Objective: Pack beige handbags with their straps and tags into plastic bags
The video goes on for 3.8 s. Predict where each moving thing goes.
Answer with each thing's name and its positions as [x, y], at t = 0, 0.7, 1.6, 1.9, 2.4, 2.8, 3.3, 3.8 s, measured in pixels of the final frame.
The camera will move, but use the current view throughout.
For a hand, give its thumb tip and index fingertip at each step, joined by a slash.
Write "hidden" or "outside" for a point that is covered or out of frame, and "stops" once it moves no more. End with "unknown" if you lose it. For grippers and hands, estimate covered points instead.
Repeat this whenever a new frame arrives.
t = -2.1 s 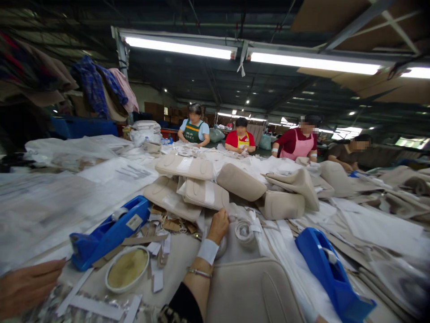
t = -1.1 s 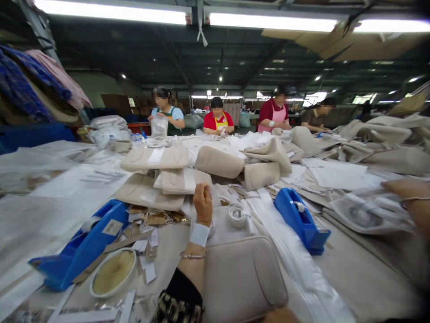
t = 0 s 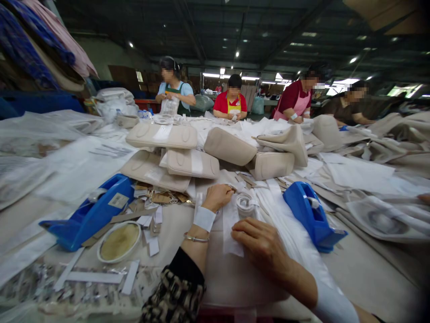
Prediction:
white tissue paper strip: [232, 226] [233, 240] [234, 259] [236, 259] [237, 286] [236, 305] [233, 270] [234, 263]
left hand: [233, 192]/[233, 195] [237, 188]/[235, 193] [235, 279]/[247, 264] [235, 282]/[246, 265] [235, 287]/[246, 268] [236, 287]/[245, 268] [217, 266]/[231, 238] [229, 274]/[235, 237]
right hand: [241, 234]/[232, 241] [244, 275]/[231, 269] outside/[243, 302] outside/[240, 315] outside outside [234, 243]/[235, 249] [236, 236]/[235, 244]

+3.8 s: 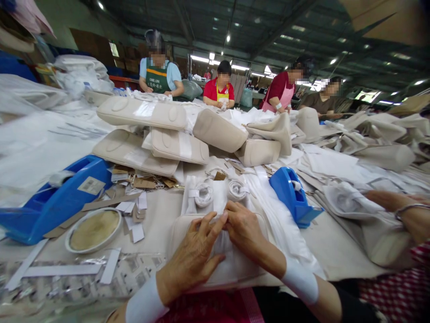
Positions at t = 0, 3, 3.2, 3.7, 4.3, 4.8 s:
white tissue paper strip: [224, 242] [224, 218] [226, 229] [226, 242] [227, 250] [227, 247]
left hand: [218, 253]/[225, 217] [225, 254]/[232, 240] [226, 255]/[233, 239] [222, 255]/[225, 236] [226, 255]/[230, 239] [227, 257]/[230, 239]
right hand: [225, 217]/[224, 225] [330, 226]/[327, 230] [324, 227]/[321, 232] [226, 224]/[222, 227] [211, 221]/[215, 221] [211, 216]/[212, 212]

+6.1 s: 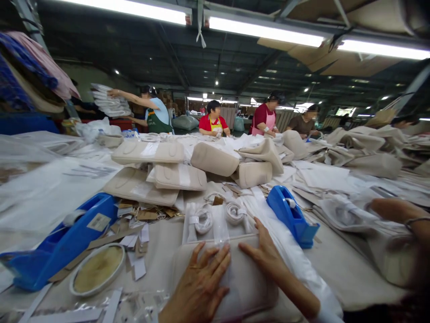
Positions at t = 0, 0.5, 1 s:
beige handbag with coiled straps: [225, 274] [240, 269] [268, 262]
white tissue paper strip: [222, 242] [222, 251] [226, 257]
left hand: [222, 285]/[234, 257] [195, 246]/[181, 231] [210, 245]/[215, 220]
right hand: [244, 241]/[255, 216] [245, 242]/[256, 220] [260, 287]/[265, 245]

